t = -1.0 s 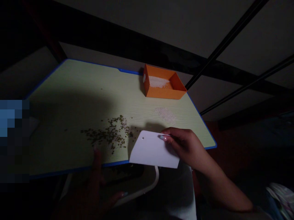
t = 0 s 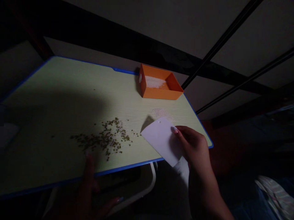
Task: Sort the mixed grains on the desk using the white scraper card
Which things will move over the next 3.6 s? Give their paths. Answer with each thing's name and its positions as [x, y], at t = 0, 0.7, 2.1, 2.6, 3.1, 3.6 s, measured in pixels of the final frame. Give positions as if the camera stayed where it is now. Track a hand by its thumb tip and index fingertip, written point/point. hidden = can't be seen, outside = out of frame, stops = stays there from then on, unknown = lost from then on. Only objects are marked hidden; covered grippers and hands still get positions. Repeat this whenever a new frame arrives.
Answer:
white scraper card: [163, 141] [155, 142] [152, 152] [147, 149] [146, 158] [147, 158]
right hand: [174, 130]/[170, 131] [166, 133]/[162, 134] [164, 142]/[159, 142] [159, 138]/[155, 139] [158, 145]/[153, 146] [158, 147]/[154, 147]

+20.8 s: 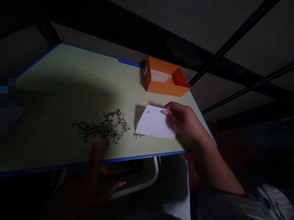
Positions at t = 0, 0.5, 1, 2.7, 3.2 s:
white scraper card: [156, 122] [154, 125] [151, 131] [146, 135] [168, 133]
right hand: [163, 112]/[164, 115] [162, 115]/[162, 117] [157, 118]/[156, 122] [157, 123]/[150, 123] [179, 123]/[175, 124]

